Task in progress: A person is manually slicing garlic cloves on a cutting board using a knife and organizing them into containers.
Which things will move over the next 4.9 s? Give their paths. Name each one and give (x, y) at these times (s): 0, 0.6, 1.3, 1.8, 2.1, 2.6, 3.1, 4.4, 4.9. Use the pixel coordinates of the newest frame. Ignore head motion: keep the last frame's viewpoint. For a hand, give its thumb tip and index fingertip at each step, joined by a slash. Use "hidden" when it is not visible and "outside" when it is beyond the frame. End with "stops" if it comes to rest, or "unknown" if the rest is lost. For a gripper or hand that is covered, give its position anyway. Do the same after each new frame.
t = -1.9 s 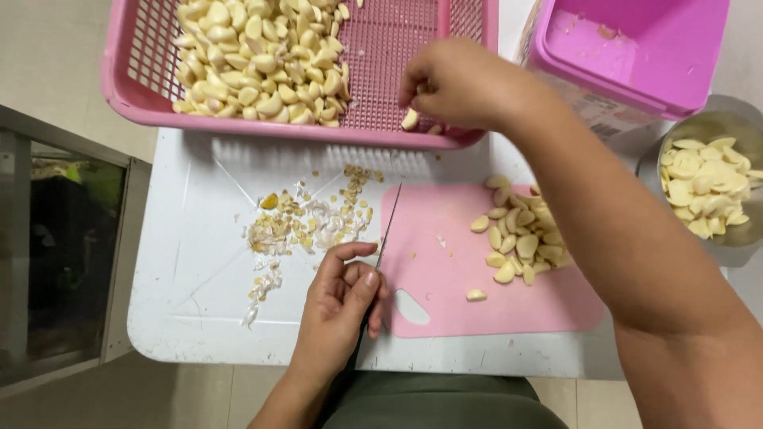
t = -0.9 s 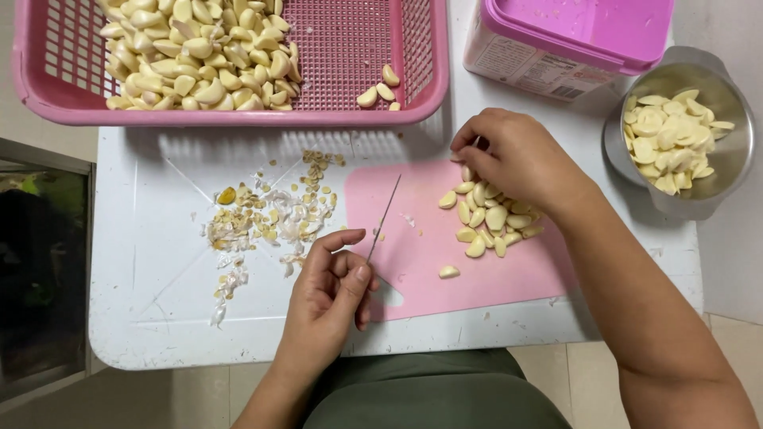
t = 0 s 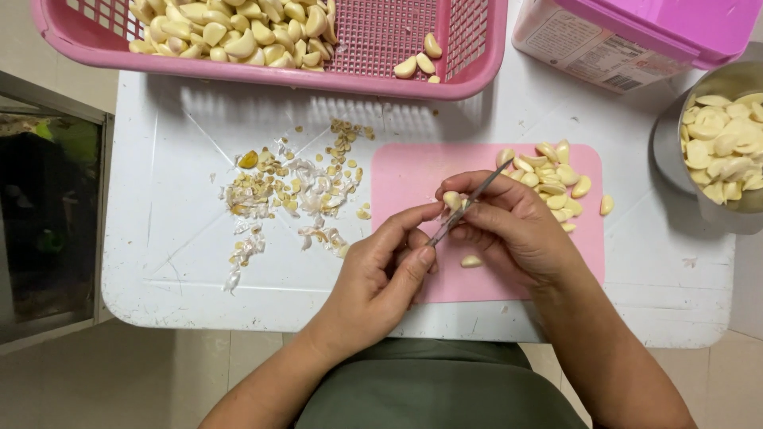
small kitchen knife: (446, 228) (406, 243) (368, 232) (405, 244) (406, 242) (405, 232) (340, 276) (460, 233) (415, 195)
pale garlic clove: (454, 200) (438, 196) (431, 180) (434, 207) (435, 206) (442, 211) (475, 210) (458, 209) (456, 217)
left hand: (429, 252)/(441, 210) (384, 285)/(392, 265) (348, 282)/(365, 240) (363, 314)/(390, 255) (356, 315)/(392, 249) (366, 288)/(395, 234) (310, 297)/(343, 272) (421, 274)/(443, 224) (393, 238)/(411, 195)
right hand: (461, 207)/(451, 188) (482, 197)/(472, 179) (438, 184)/(430, 174) (438, 213)/(441, 208) (437, 211)/(440, 208) (439, 221)/(440, 201) (484, 213)/(473, 192) (461, 216)/(453, 195) (466, 217)/(451, 197)

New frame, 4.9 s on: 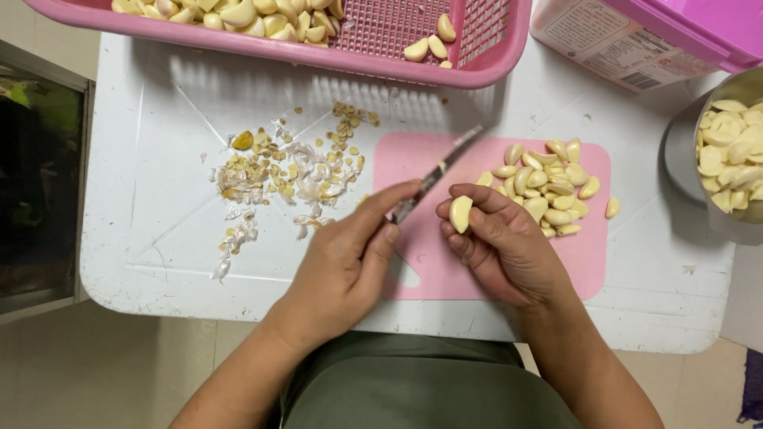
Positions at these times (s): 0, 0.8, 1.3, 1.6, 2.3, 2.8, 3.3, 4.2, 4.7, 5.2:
small kitchen knife: (422, 191) (470, 230) (455, 214) (425, 197) (472, 238) (476, 223) (431, 194) (465, 230) (474, 222) (459, 216)
pale garlic clove: (460, 213) (464, 208) (461, 214) (457, 216) (461, 210) (458, 205) (459, 210) (451, 206) (453, 202) (449, 200)
left hand: (396, 235)/(418, 190) (430, 270)/(450, 218) (421, 252)/(447, 209) (399, 234)/(424, 194) (431, 273)/(452, 222) (425, 260)/(453, 218) (404, 240)/(425, 193) (428, 267)/(446, 213) (429, 259)/(450, 217) (424, 253)/(446, 212)

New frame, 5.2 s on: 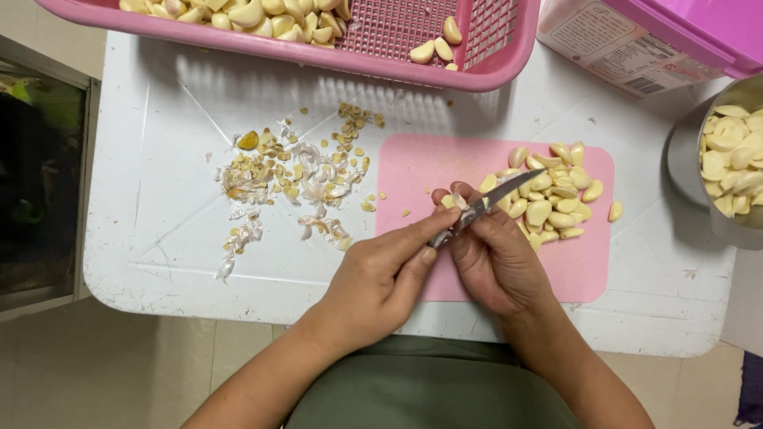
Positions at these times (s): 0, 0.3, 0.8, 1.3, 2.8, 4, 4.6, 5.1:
small kitchen knife: (465, 218) (426, 190) (469, 237) (473, 226) (460, 220) (384, 215) (384, 218) (393, 234)
pale garlic clove: (453, 203) (456, 213) (459, 214) (458, 212) (462, 204) hidden (454, 55) (454, 55)
left hand: (430, 255)/(452, 214) (405, 229)/(426, 188) (430, 274)/(452, 222) (427, 267)/(453, 223) (427, 257)/(448, 215) (369, 251)/(377, 226) (362, 261)/(380, 226) (377, 263)/(383, 232)
right hand: (468, 216)/(459, 190) (469, 217)/(454, 193) (467, 220)/(456, 195) (464, 224)/(461, 200) (467, 223)/(470, 191) (433, 59)/(420, 67) (532, 195)/(522, 167) (497, 277)/(494, 262)

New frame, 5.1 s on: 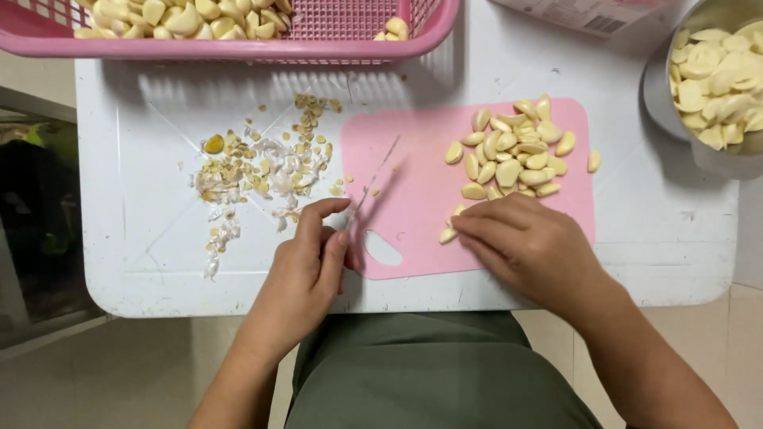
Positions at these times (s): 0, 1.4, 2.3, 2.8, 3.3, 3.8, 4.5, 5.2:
small kitchen knife: (356, 210) (386, 226) (365, 227) (304, 268) (379, 221) (434, 222) (438, 202) (429, 211)
pale garlic clove: (458, 213) (416, 190) (430, 184) (452, 184) (444, 191) (431, 198) (431, 193) (427, 189)
pale garlic clove: (448, 235) hidden (449, 219) stops
left hand: (342, 239)/(349, 210) (360, 277)/(382, 240) (344, 259)/(367, 229) (276, 283)/(303, 256) (345, 266)/(359, 217) (398, 259)/(406, 210) (393, 244)/(407, 203) (393, 254)/(407, 205)
right hand: (464, 238)/(458, 224) (417, 192)/(420, 191) (429, 193)/(427, 168) (460, 185)/(446, 162) (450, 191)/(440, 170) (439, 196)/(425, 181) (431, 204)/(423, 181) (433, 196)/(424, 179)

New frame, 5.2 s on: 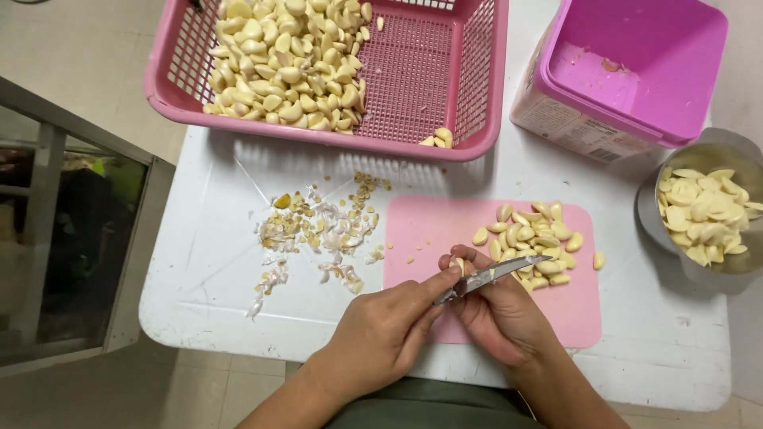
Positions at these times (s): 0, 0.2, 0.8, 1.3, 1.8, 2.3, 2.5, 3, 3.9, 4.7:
small kitchen knife: (472, 282) (475, 280) (451, 264) (466, 286) (460, 272) (385, 250) (379, 248) (394, 273) (457, 270) (425, 246)
pale garlic clove: (459, 265) (457, 265) (460, 274) (461, 271) (457, 267) (449, 205) (446, 182) (438, 128) stops
pale garlic clove: (480, 236) (480, 236) (480, 236) (480, 236) (480, 236) (480, 236) (480, 236) (482, 237) (460, 253) (459, 264)
left hand: (436, 315)/(456, 275) (434, 312)/(455, 275) (422, 296)/(441, 262) (430, 314)/(447, 275) (426, 307)/(445, 274) (369, 282)/(382, 245) (362, 286)/(373, 250) (378, 297)/(385, 276) (438, 292)/(444, 258) (415, 270)/(426, 242)
right hand: (465, 271)/(457, 256) (462, 277)/(458, 256) (468, 274)/(458, 256) (466, 278)/(463, 252) (460, 280)/(469, 244) (442, 113)/(430, 107) (452, 115)/(431, 123) (491, 234)/(482, 224) (467, 270)/(454, 242) (460, 277)/(460, 252)

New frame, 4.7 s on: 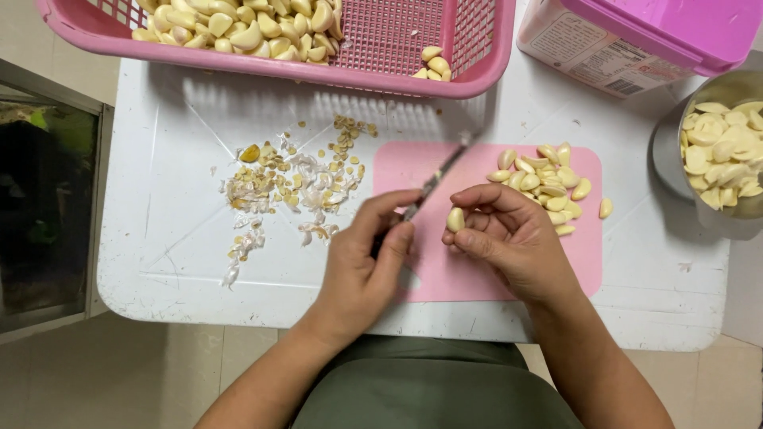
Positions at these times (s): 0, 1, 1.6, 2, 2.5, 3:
small kitchen knife: (417, 203) (423, 210) (458, 238) (454, 233) (454, 223) (428, 209)
pale garlic clove: (455, 219) (462, 222) (456, 220) (454, 220) (451, 219) (429, 226)
left hand: (406, 231)/(418, 198) (412, 238)/(425, 208) (432, 263)/(445, 226) (430, 259)/(441, 223) (432, 252)/(438, 219) (413, 238)/(416, 218)
right hand: (457, 235)/(457, 205) (458, 238)/(474, 209) (447, 233)/(470, 195) (449, 232)/(470, 195) (453, 233)/(481, 180) (428, 232)/(474, 136)

